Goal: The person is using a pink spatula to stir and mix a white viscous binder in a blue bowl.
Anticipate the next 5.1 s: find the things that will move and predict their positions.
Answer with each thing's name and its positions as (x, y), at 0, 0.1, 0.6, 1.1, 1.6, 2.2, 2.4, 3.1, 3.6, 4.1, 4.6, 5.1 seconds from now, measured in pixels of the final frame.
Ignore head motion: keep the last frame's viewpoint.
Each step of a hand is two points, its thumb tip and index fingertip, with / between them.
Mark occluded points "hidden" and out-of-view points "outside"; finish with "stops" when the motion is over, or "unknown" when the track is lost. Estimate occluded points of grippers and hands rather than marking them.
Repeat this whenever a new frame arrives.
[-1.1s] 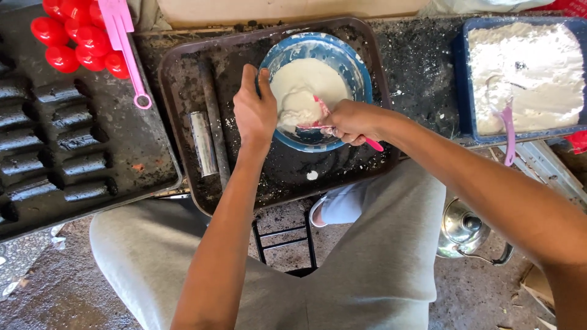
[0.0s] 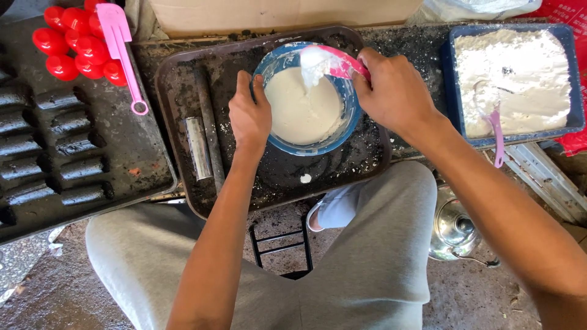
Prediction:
pink spatula: (356, 68) (354, 67) (345, 72) (342, 81) (340, 112) (346, 93) (342, 102) (357, 77) (339, 99) (342, 79) (342, 118) (332, 83)
left hand: (257, 78)/(254, 89) (256, 79)/(255, 89) (255, 79)/(254, 90) (255, 79)/(253, 89) (256, 79)/(250, 77) (257, 79)/(254, 84) (257, 78)/(255, 84) (263, 79)/(258, 82) (254, 80)/(255, 88) stops
right hand: (357, 74)/(364, 79) (355, 73)/(364, 74) (347, 75)/(351, 69) (346, 87)/(350, 71) (345, 116)/(343, 112) (354, 99)/(343, 93) (348, 112)/(339, 104) (357, 91)/(359, 91) (340, 109)/(340, 104) (343, 84)/(344, 82) (346, 134)/(345, 129) (331, 92)/(332, 92)

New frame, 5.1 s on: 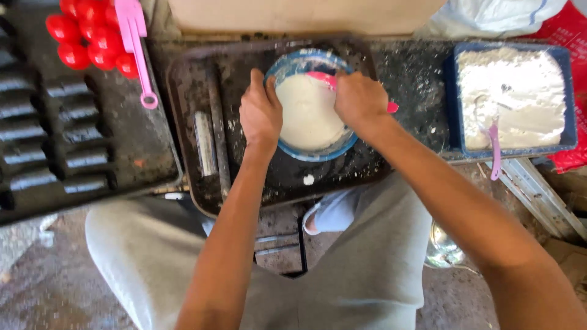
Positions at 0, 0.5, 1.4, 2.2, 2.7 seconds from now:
pink spatula: (345, 88) (348, 139) (340, 126) (342, 108) (365, 92)
left hand: (272, 80)/(267, 85) (270, 83)/(267, 87) (271, 80)/(266, 85) (284, 70)/(276, 76) (281, 71)/(275, 77)
right hand: (344, 97)/(343, 97) (353, 146)/(348, 139) (345, 133)/(344, 131) (345, 113)/(338, 114) (378, 93)/(364, 87)

